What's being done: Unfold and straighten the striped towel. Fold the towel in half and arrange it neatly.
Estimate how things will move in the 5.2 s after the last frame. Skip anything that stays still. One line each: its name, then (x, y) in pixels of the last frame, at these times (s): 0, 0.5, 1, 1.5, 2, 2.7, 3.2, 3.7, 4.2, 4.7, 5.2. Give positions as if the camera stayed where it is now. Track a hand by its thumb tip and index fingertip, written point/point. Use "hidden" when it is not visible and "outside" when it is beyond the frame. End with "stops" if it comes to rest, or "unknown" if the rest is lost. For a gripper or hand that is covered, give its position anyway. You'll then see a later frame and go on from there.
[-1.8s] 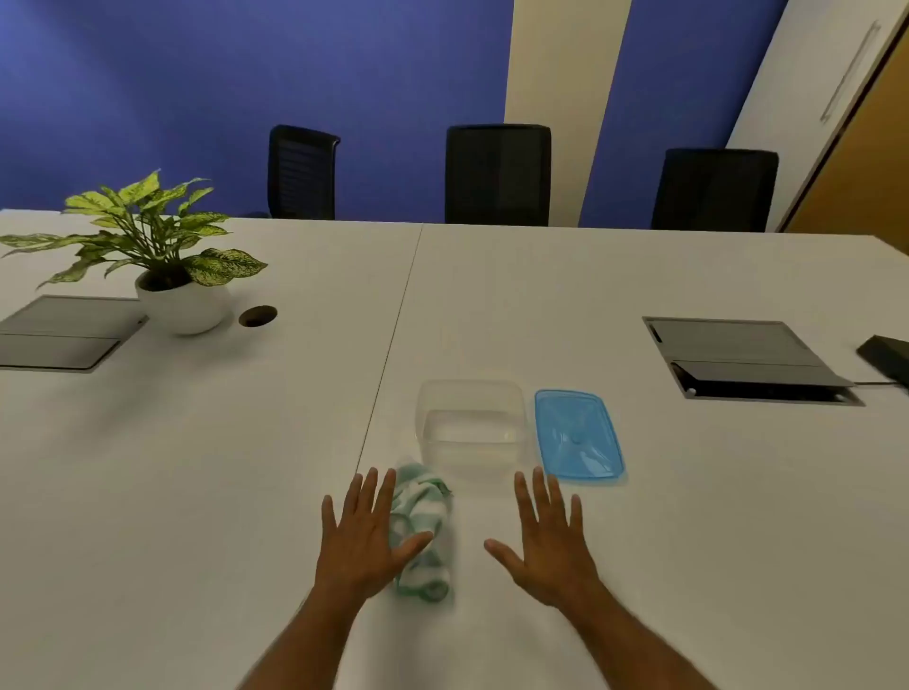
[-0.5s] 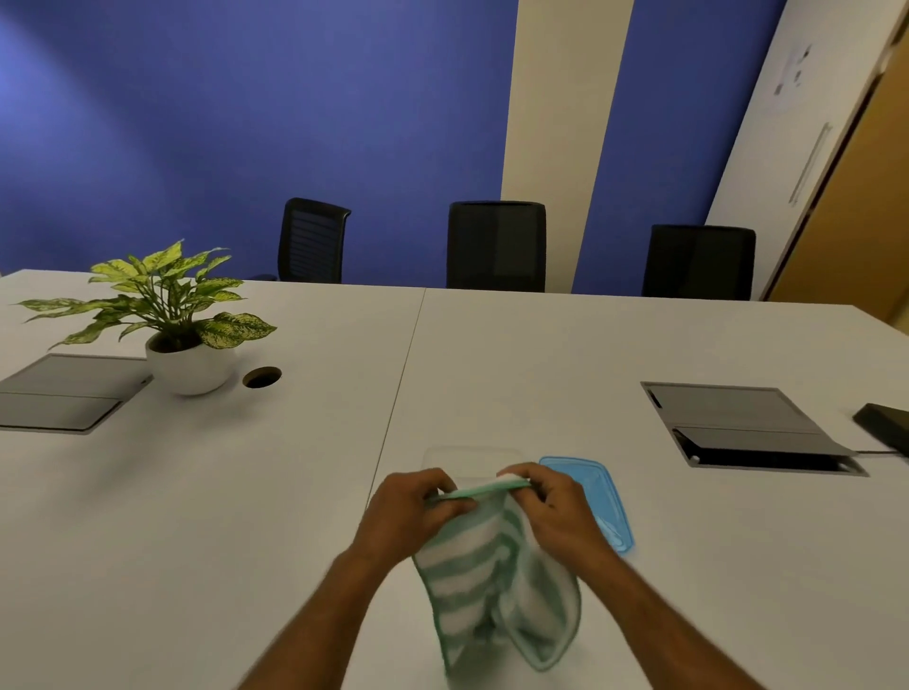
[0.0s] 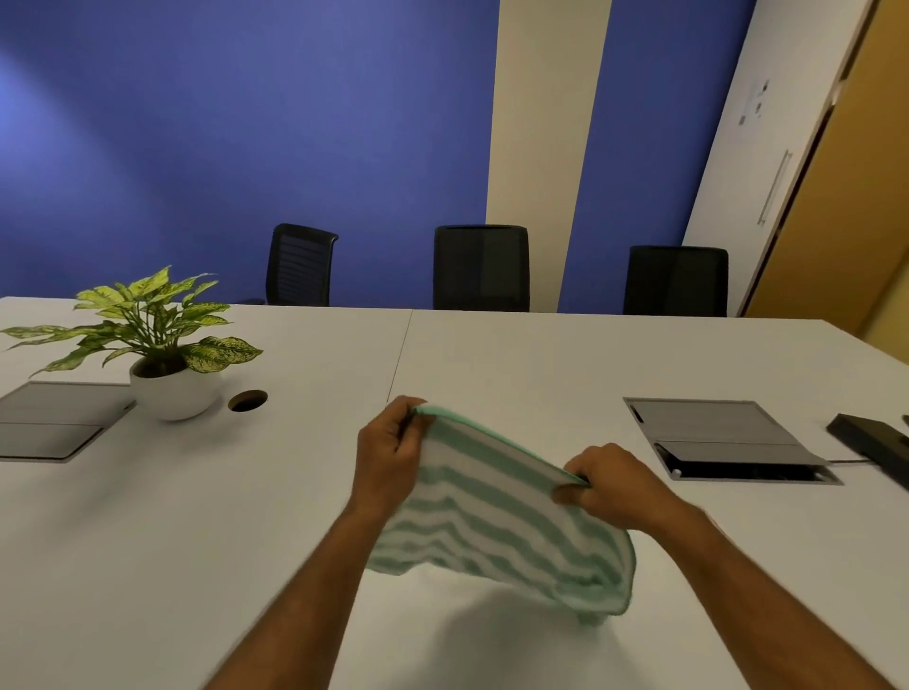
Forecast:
green and white striped towel: (497, 515) (472, 502) (488, 500) (545, 503) (533, 499) (523, 436) (512, 414) (528, 427) (509, 436) (502, 439) (525, 423)
left hand: (420, 415)/(433, 418) (371, 357)/(384, 355) (311, 404)/(322, 425) (439, 417)/(434, 395) (541, 332)/(534, 343) (436, 251)/(435, 271) (388, 241)/(389, 272) (468, 248)/(468, 276) (511, 266)/(509, 283) (493, 245)/(517, 288) (487, 321)/(480, 289)
right hand: (552, 493)/(571, 504) (647, 493)/(657, 510) (660, 438)/(666, 439) (569, 352)/(570, 349) (524, 337)/(539, 334) (597, 335)/(601, 343) (660, 291)/(647, 296) (567, 259)/(567, 269) (519, 275)/(514, 280) (499, 287)/(498, 288) (544, 265)/(535, 271)

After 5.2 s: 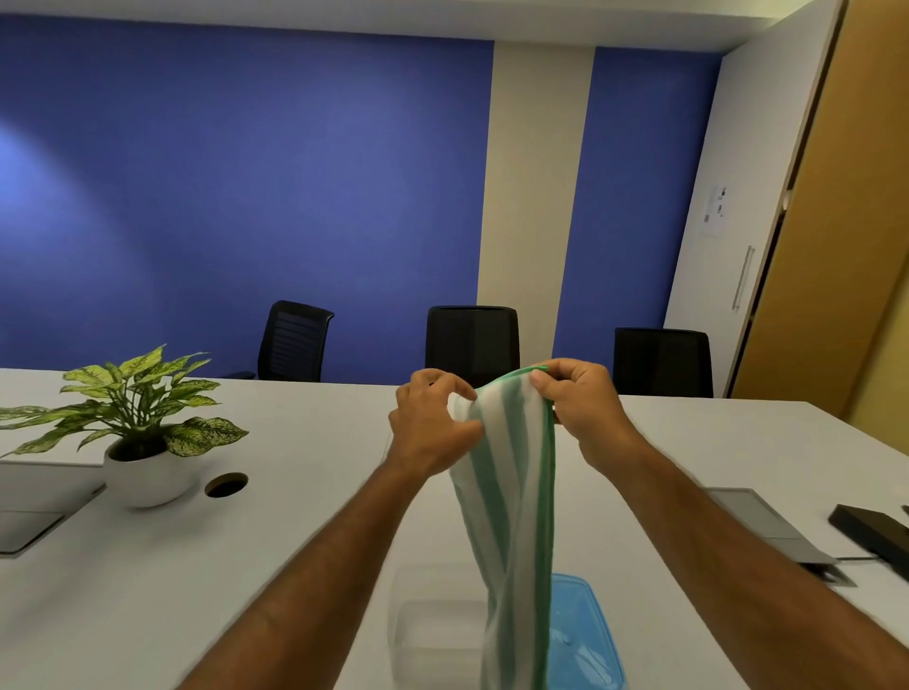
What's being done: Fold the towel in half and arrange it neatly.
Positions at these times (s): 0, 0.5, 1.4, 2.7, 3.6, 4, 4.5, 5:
green and white striped towel: (517, 532) (538, 522) (501, 522) (461, 515) (430, 455) (436, 461) (445, 484) (460, 512)
left hand: (478, 422)/(471, 389) (501, 430)/(482, 406) (450, 371)/(446, 363) (529, 345)/(519, 351) (444, 241)/(436, 250) (420, 246)/(410, 255) (344, 290)/(330, 298) (300, 373)/(297, 386)
right hand: (532, 369)/(524, 375) (548, 366)/(539, 370) (565, 374)/(555, 371) (506, 471)/(498, 470) (500, 605)/(507, 611) (540, 623)/(574, 627) (587, 579)/(585, 589) (643, 542)/(641, 509)

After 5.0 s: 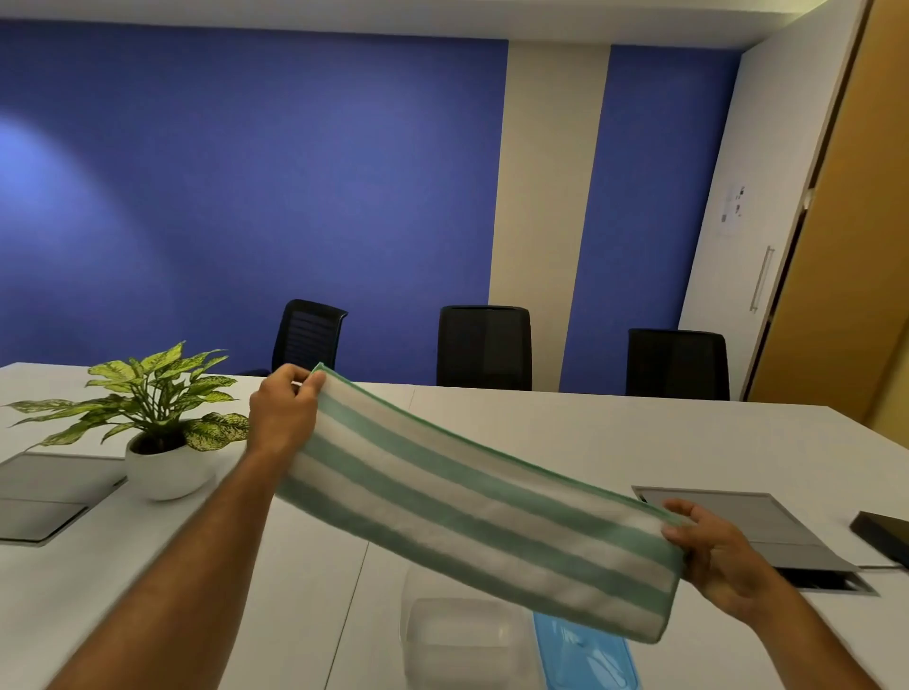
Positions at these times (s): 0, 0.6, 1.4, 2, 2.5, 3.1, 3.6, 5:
green and white striped towel: (476, 509) (486, 525) (502, 524) (503, 542) (497, 583) (498, 578) (495, 587) (486, 591)
left hand: (319, 370)/(315, 382) (340, 461)/(346, 441) (339, 547)/(343, 474) (346, 550)/(353, 478) (427, 527)/(421, 454) (514, 557)/(501, 470) (510, 567)/(513, 483) (508, 520)/(477, 447)
right hand: (661, 544)/(659, 510) (653, 523)/(640, 490) (681, 566)/(652, 499) (673, 556)/(641, 493) (596, 551)/(581, 474) (518, 561)/(515, 469) (506, 564)/(496, 472) (518, 473)/(525, 493)

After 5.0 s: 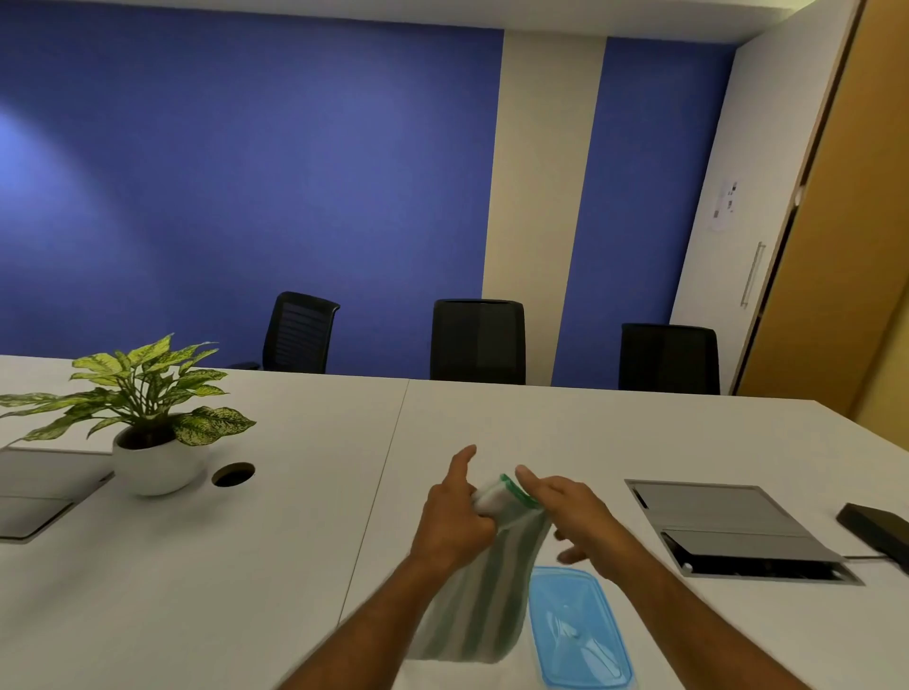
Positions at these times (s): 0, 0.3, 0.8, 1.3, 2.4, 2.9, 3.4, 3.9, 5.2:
green and white striped towel: (486, 586) (493, 593) (516, 558) (517, 547) (513, 517) (521, 519) (523, 520) (523, 525) (513, 541)
left hand: (507, 515)/(476, 442) (529, 524)/(497, 454) (474, 550)/(467, 515) (451, 543)/(435, 522) (429, 459)/(432, 469) (450, 485)/(452, 475) (451, 536)/(455, 468) (448, 553)/(452, 466) (520, 572)/(492, 473)
right hand: (518, 468)/(525, 487) (498, 514)/(502, 487) (529, 494)/(542, 487) (576, 484)/(582, 481) (609, 482)/(622, 488) (596, 489)/(589, 478) (608, 524)/(588, 480) (605, 562)/(584, 473) (525, 560)/(518, 465)

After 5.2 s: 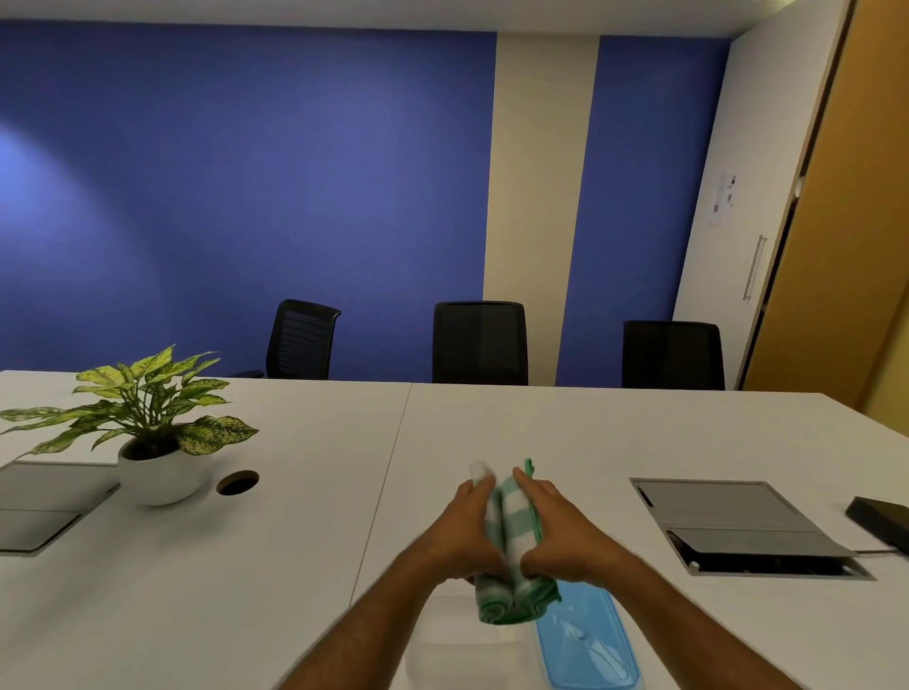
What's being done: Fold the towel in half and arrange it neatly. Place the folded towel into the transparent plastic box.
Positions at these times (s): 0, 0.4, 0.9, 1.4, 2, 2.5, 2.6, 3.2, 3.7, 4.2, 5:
green and white striped towel: (511, 543) (516, 547) (505, 532) (496, 543) (502, 564) (516, 556) (518, 544) (498, 522) (481, 557) (462, 580) (462, 606)
left hand: (519, 575)/(490, 475) (525, 565)/(499, 462) (503, 500)/(452, 451) (515, 543)/(476, 499) (515, 586)/(503, 519) (465, 579)/(465, 534) (463, 559)/(459, 518) (447, 515)/(457, 504) (450, 588)/(447, 526) (432, 604)/(433, 555) (449, 630)/(431, 576)
right hand: (524, 562)/(515, 467) (481, 547)/(506, 469) (530, 526)/(539, 460) (518, 544)/(548, 478) (503, 557)/(515, 507) (546, 540)/(543, 518) (548, 529)/(545, 504) (543, 520)/(536, 512) (519, 583)/(504, 523) (494, 604)/(483, 552) (482, 624)/(476, 583)

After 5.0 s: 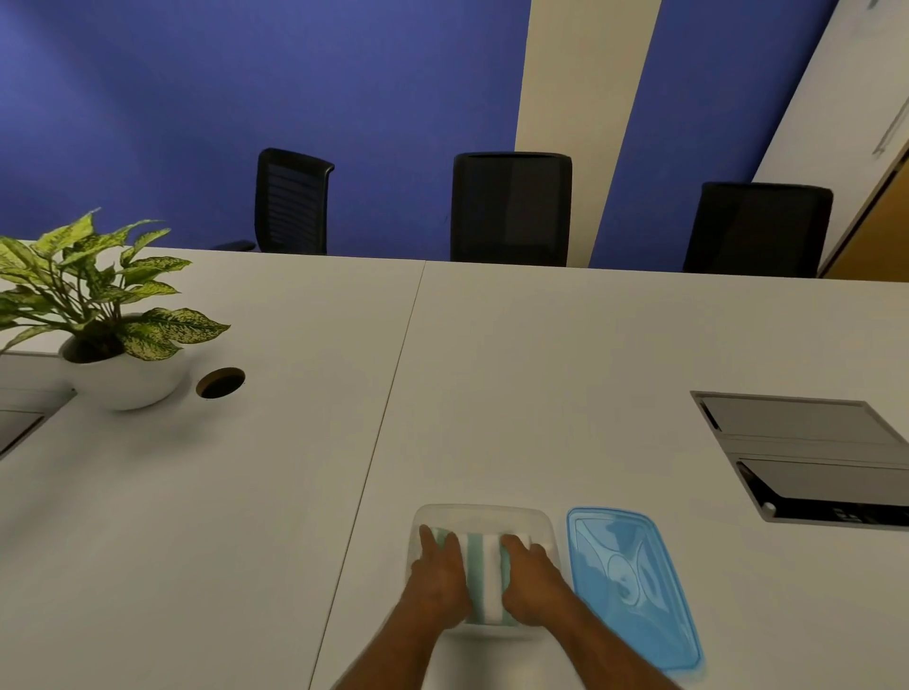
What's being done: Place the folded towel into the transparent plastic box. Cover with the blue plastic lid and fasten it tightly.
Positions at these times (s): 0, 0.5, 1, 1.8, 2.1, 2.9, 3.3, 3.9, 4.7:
blue plastic lid: (629, 585) (629, 585) (625, 588) (648, 575) (642, 540) (522, 546) (492, 555) (485, 570) (486, 567)
left hand: (467, 598)/(445, 526) (590, 553)/(556, 489) (685, 618)/(593, 555) (680, 570)/(606, 575) (583, 486)/(592, 521) (453, 547)/(466, 534) (449, 540)/(422, 530) (449, 552)/(421, 545) (452, 544)/(416, 546)
right hand: (509, 594)/(501, 534) (614, 524)/(608, 492) (695, 628)/(708, 606) (718, 641)/(725, 618) (730, 612)/(725, 594) (583, 546)/(594, 518) (544, 547)/(565, 519) (526, 567)/(540, 552) (524, 561)/(553, 562)

